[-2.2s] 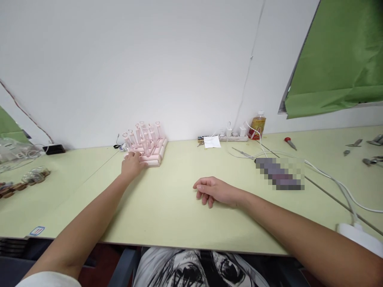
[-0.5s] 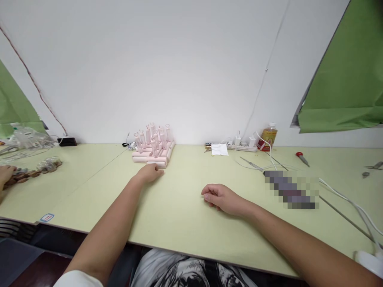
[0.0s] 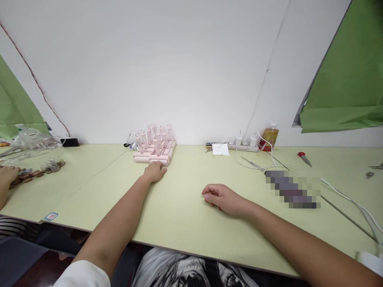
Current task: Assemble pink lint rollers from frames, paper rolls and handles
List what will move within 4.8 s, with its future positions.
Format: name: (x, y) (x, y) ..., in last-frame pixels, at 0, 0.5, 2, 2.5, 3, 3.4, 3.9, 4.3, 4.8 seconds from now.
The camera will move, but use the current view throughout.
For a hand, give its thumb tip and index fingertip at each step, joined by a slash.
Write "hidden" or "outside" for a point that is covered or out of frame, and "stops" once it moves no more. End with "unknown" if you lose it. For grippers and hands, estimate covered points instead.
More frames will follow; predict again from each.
pink lint roller frame: (159, 163) (159, 163) (199, 172) (183, 164) (201, 172) (218, 193) (216, 202) (213, 199) (209, 198)
clear pink roller handle tube: (158, 148) (157, 148) (184, 164) (173, 160) (186, 165) (207, 210) (210, 225) (212, 220) (206, 218)
white sticky paper roll: hidden hidden (208, 176) (189, 165) (208, 175) (216, 181) (212, 190) (211, 188) (208, 186)
translucent roller cover: hidden hidden (215, 178) (217, 171) (220, 170) (223, 169) stops
pink heart-loop handle cap: hidden hidden (170, 158) (162, 156) (173, 160) (198, 227) (206, 248) (211, 246) (204, 241)
left hand: (166, 169)/(161, 169) (167, 171)/(163, 171) (197, 168)/(196, 170) (184, 159)/(181, 162) (203, 171)/(200, 172) (201, 178)/(201, 176) (206, 191)/(201, 185) (205, 188)/(197, 183) (202, 182)/(195, 181)
right hand: (204, 197)/(204, 199) (204, 198)/(204, 199) (212, 176)/(207, 174) (221, 174)/(222, 167) (214, 172)/(210, 169) (213, 183)/(211, 184) (209, 194)/(206, 194) (207, 190)/(205, 192) (204, 184)/(203, 188)

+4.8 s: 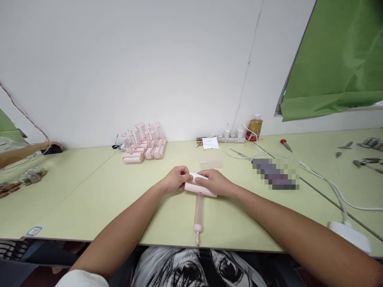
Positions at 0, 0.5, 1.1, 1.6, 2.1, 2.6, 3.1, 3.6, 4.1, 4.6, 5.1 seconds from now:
white sticky paper roll: (199, 179) (202, 172) (202, 174) (202, 175) (202, 174) (202, 173) (201, 170) (197, 170) stops
round pink roll end cap: hidden hidden (190, 173) (190, 175) (191, 174) (191, 174) (187, 171) (182, 171) (183, 172) stops
pink heart-loop handle cap: (198, 232) (206, 232) stops
left hand: (194, 176)/(187, 176) (194, 179)/(191, 174) (191, 176)/(193, 169) (191, 177)/(192, 171) (192, 178)/(193, 173) (191, 178)/(193, 173) (188, 173)/(189, 168) (183, 170)/(185, 168) (184, 171)/(186, 169) (183, 170)/(185, 168) (185, 174)/(187, 171)
right hand: (196, 178)/(195, 182) (199, 176)/(196, 171) (201, 179)/(196, 169) (201, 180)/(197, 169) (201, 179)/(198, 165) (201, 179)/(198, 166) (204, 171)/(202, 161) (209, 169)/(204, 165) (207, 171)/(205, 168) (207, 173)/(206, 170) (209, 171)/(205, 165)

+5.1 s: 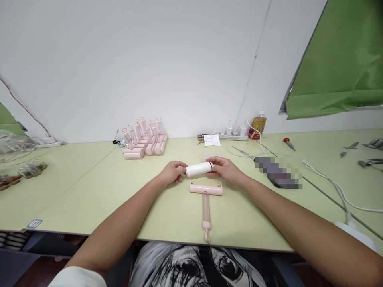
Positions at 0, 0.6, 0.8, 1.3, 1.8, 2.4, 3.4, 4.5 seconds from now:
white sticky paper roll: (199, 169) (200, 170) (199, 171) (195, 169) (206, 159) (225, 151) (226, 148) (233, 153)
round pink roll end cap: (186, 171) (186, 175) (186, 174) (183, 170) (191, 175) (188, 178) (188, 175) (192, 177)
left hand: (186, 171)/(188, 169) (185, 177)/(189, 175) (189, 175)/(187, 180) (188, 169)/(183, 173) (195, 175)/(194, 172) (186, 176)/(189, 171) (190, 176)/(190, 173) (187, 176)/(190, 177)
right hand: (210, 169)/(206, 163) (213, 165)/(209, 161) (212, 165)/(208, 161) (211, 169)/(208, 167) (211, 160)/(211, 160) (235, 151)/(232, 149) (228, 155)/(229, 149) (217, 162)/(214, 161)

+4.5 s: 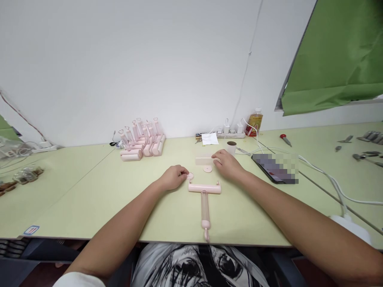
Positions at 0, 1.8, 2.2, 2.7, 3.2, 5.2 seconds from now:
pink lint roller frame: (205, 188) (205, 188) (206, 187) (191, 161) (190, 173) (211, 166)
clear pink roller handle tube: (205, 206) (205, 206) (208, 205) (202, 169) (203, 175) (200, 192)
round pink roll end cap: (190, 175) (192, 170) (201, 170) stops
left hand: (186, 175)/(189, 176) (189, 172)/(194, 171) (204, 190)/(201, 189) (193, 168)/(185, 173) (193, 171)/(199, 170) (206, 169)/(204, 166)
right hand: (216, 160)/(212, 159) (201, 175)/(207, 180) (204, 166)/(203, 173) (205, 168)/(201, 170) (203, 180)/(203, 182) (203, 191)/(196, 179)

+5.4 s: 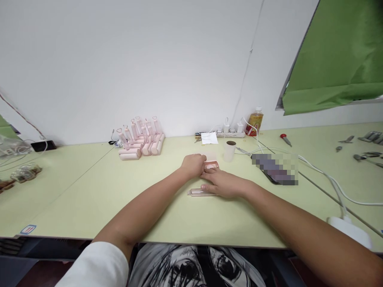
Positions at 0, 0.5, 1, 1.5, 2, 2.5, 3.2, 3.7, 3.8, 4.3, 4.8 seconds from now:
clear pink roller handle tube: (200, 192) (200, 192) (200, 192) (200, 192) (200, 191) (200, 185) (196, 177) (196, 182) (198, 179) (190, 167) (199, 168)
pink heart-loop handle cap: hidden hidden hidden (215, 191) (215, 191) (217, 187) (210, 183) (203, 180) (206, 176) (227, 165) (227, 165)
left hand: (204, 166)/(203, 165) (191, 180)/(196, 181) (190, 173)/(194, 170) (191, 173)/(196, 166) (200, 186)/(200, 182) (197, 188)/(196, 184) (200, 179)/(199, 180) (204, 184)/(201, 189) (203, 183)/(197, 192) (193, 169)/(193, 171) (189, 160)/(186, 162)
right hand: (201, 188)/(196, 178) (196, 188)/(194, 178) (194, 184)/(194, 174) (208, 162)/(209, 156) (209, 161)/(209, 152) (207, 160)/(205, 154) (198, 174)/(205, 188) (201, 180)/(210, 194) (204, 175)/(210, 190) (227, 164)/(234, 166) (221, 154)/(225, 159)

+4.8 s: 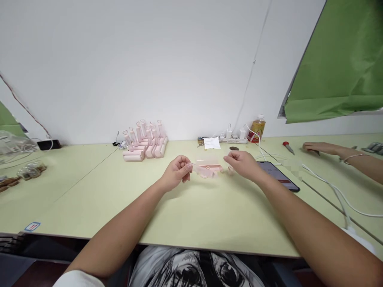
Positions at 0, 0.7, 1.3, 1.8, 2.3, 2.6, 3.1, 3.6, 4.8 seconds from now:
clear pink roller handle tube: (203, 171) (227, 158) (227, 164) (227, 163) (228, 159) stops
pink lint roller with paper roll: (159, 149) (159, 149) (159, 149) (159, 149) (160, 149) (160, 149) (197, 149) (152, 140) (209, 200)
translucent roller cover: hidden hidden hidden hidden hidden hidden (204, 154) (188, 147) (183, 164)
left hand: (193, 164)/(189, 165) (202, 180)/(201, 181) (203, 184)/(202, 186) (200, 180)/(200, 184) (160, 139)/(154, 133) (162, 137)/(157, 134) (186, 135)/(182, 137) (128, 120)/(137, 129) (193, 186)/(193, 178)
right hand: (224, 159)/(228, 164) (226, 154)/(233, 159) (224, 158)/(230, 164) (228, 153)/(230, 153) (214, 167)/(212, 170) (208, 175)/(206, 179) (208, 160)/(204, 161) (188, 153)/(189, 149) (200, 193)/(200, 191)

